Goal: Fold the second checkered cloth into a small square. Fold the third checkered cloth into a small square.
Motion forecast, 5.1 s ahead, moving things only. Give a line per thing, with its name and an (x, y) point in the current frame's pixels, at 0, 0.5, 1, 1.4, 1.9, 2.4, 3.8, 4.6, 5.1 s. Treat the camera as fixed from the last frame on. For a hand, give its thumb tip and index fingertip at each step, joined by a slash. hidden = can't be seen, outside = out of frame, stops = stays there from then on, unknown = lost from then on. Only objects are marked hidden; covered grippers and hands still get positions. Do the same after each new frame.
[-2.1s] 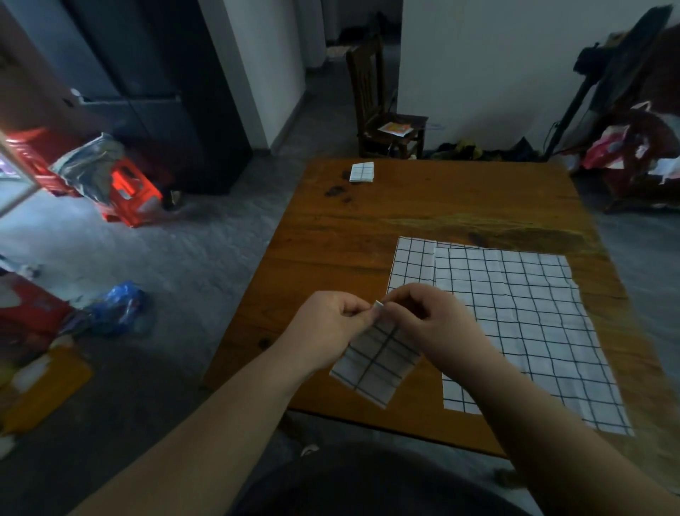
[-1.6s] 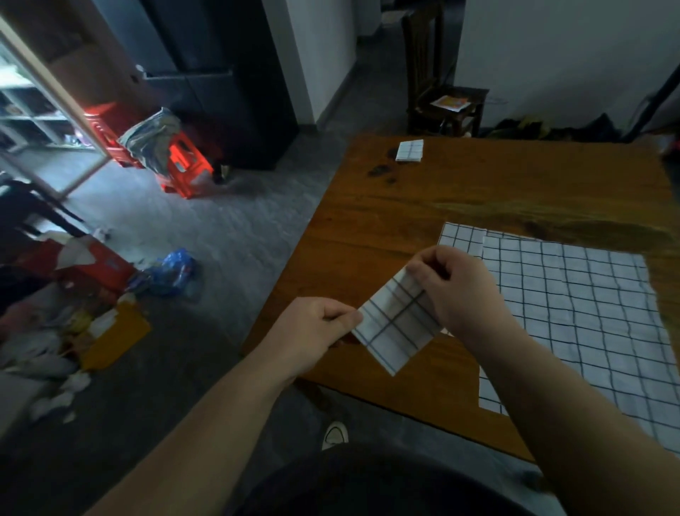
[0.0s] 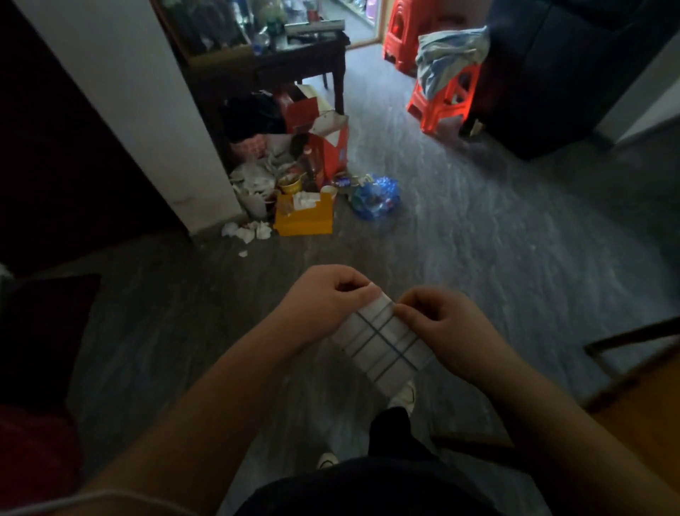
white checkered cloth: (380, 343) (507, 170) (576, 124) (651, 78) outside outside outside outside outside
left hand: (376, 288)/(376, 294) (485, 145)/(488, 157) (570, 106)/(570, 111) (642, 65)/(646, 64) outside outside outside outside outside
right hand: (393, 308)/(392, 320) (538, 148)/(531, 157) (600, 118)/(596, 121) (670, 73)/(663, 75) outside outside outside outside outside

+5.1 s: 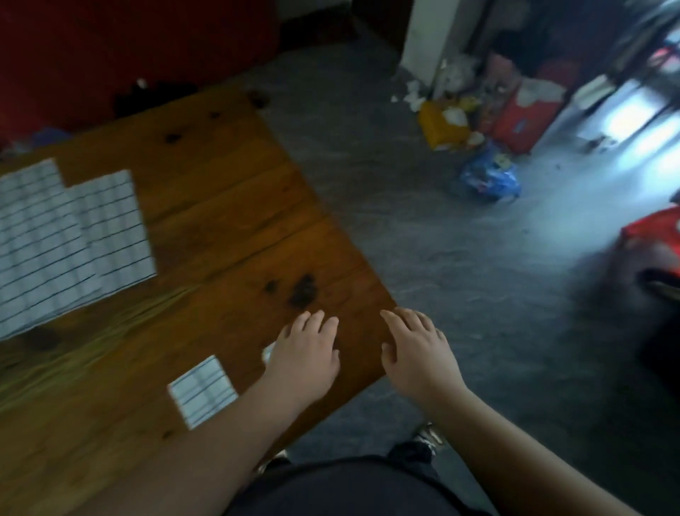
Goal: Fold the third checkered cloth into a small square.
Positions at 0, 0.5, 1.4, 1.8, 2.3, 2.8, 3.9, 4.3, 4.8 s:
white checkered cloth: (37, 250) (37, 250) (37, 250) (37, 250) (37, 250) (37, 250) (37, 250) (37, 250) outside
left hand: (339, 341)/(335, 306) (616, 254)/(605, 217) (487, 29)/(472, 16) outside outside outside (31, 58)/(17, 78) (23, 125)/(16, 148) outside
right hand: (384, 338)/(385, 305) (658, 276)/(674, 245) (519, 22)/(524, 2) outside outside outside outside outside outside

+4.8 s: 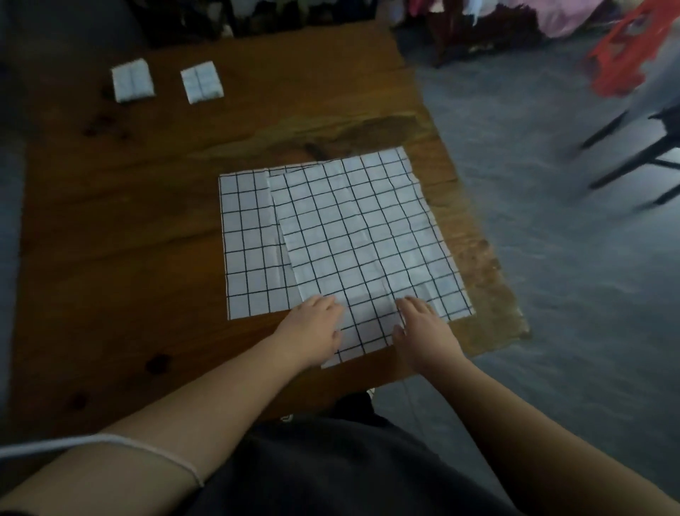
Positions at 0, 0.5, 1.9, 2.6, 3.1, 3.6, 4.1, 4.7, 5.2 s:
white checkered cloth: (363, 250) (350, 251) (189, 323) (146, 359) (167, 314) (187, 301) (175, 303) stops
left hand: (340, 329)/(343, 297) (306, 348)/(314, 319) (121, 483)/(139, 443) (47, 458)/(55, 451) (38, 311)/(44, 299) (90, 272)/(76, 238) (165, 382)/(165, 343) (155, 393)/(146, 356) (119, 398)/(104, 364)
right hand: (396, 324)/(397, 297) (379, 335)/(368, 311) (291, 423)/(276, 398) (276, 403)/(266, 401) (229, 273)/(227, 266) (232, 242)/(236, 220) (197, 373)/(187, 343) (189, 384)/(194, 344) (236, 367)/(250, 327)

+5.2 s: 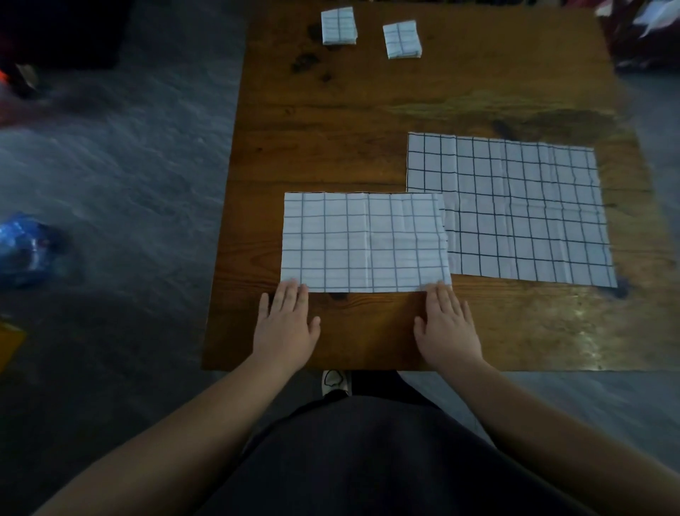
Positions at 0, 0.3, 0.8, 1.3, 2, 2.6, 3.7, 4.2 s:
white checkered cloth: (367, 241) (366, 241) (366, 240) (358, 243) (328, 266) (336, 283) (331, 281) (332, 270)
left hand: (318, 311)/(303, 277) (363, 317)/(358, 282) (308, 314)/(301, 282) (304, 275)/(301, 245) (296, 353)/(307, 327) (295, 299)/(300, 282) (294, 276)/(294, 274) (282, 237)/(280, 227)
right hand: (419, 313)/(434, 280) (365, 317)/(365, 282) (429, 312)/(433, 282) (383, 339)/(378, 322) (361, 336)/(348, 310) (371, 290)/(363, 277) (368, 270)/(364, 271) (386, 242)/(386, 229)

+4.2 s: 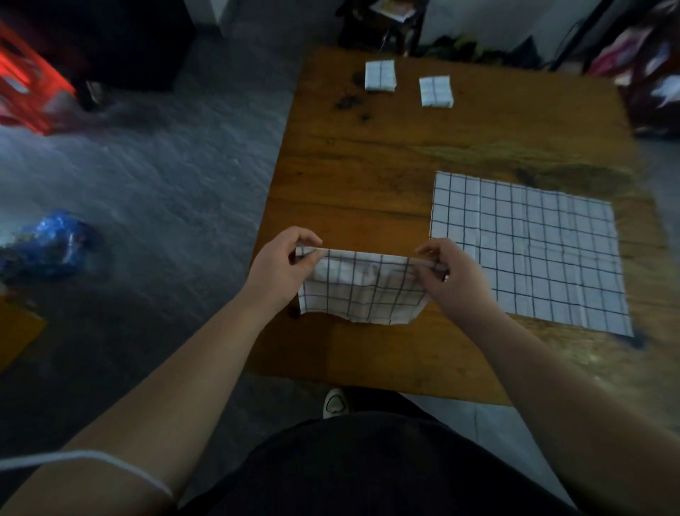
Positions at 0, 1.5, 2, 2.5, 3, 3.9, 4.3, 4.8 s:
white checkered cloth: (363, 284) (374, 329) (373, 337) stops
left hand: (323, 250)/(322, 240) (332, 359)/(337, 326) (328, 375)/(335, 365) (316, 373)/(325, 368) (369, 316)/(368, 281) (370, 322)/(366, 289) (368, 321)/(366, 286) (338, 318)/(338, 285)
right hand: (415, 264)/(416, 252) (392, 379)/(391, 334) (411, 388)/(402, 373) (419, 391)/(413, 384) (375, 319)/(377, 284) (382, 317)/(386, 289) (390, 320)/(391, 286) (411, 321)/(412, 293)

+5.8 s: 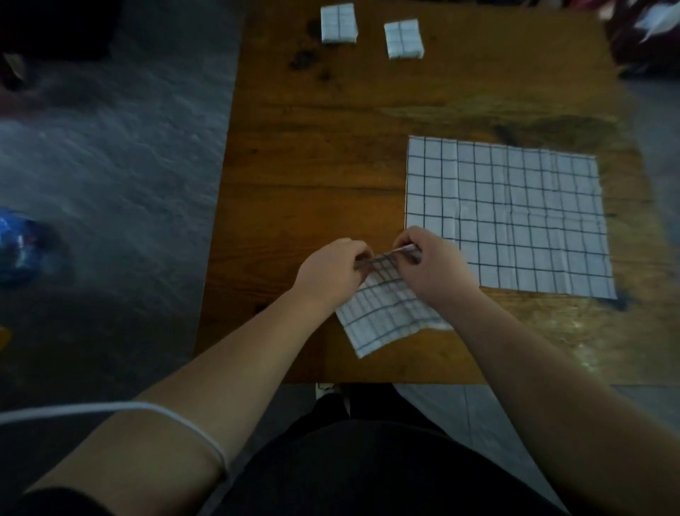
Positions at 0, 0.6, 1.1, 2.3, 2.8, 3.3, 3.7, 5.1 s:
white checkered cloth: (389, 303) (352, 296) (329, 296) (333, 298) (333, 299) (335, 299) (357, 339) outside
left hand: (371, 260)/(373, 253) (323, 313)/(327, 308) (291, 318)/(294, 304) (288, 327)/(291, 317) (301, 339)/(309, 318) (296, 326)/(302, 320) (352, 315)/(354, 297) outside
right hand: (396, 253)/(393, 251) (388, 321)/(381, 316) (353, 301)/(343, 282) (356, 355)/(345, 316) (354, 345)/(343, 319) (347, 321)/(343, 315) (366, 316)/(361, 315) outside

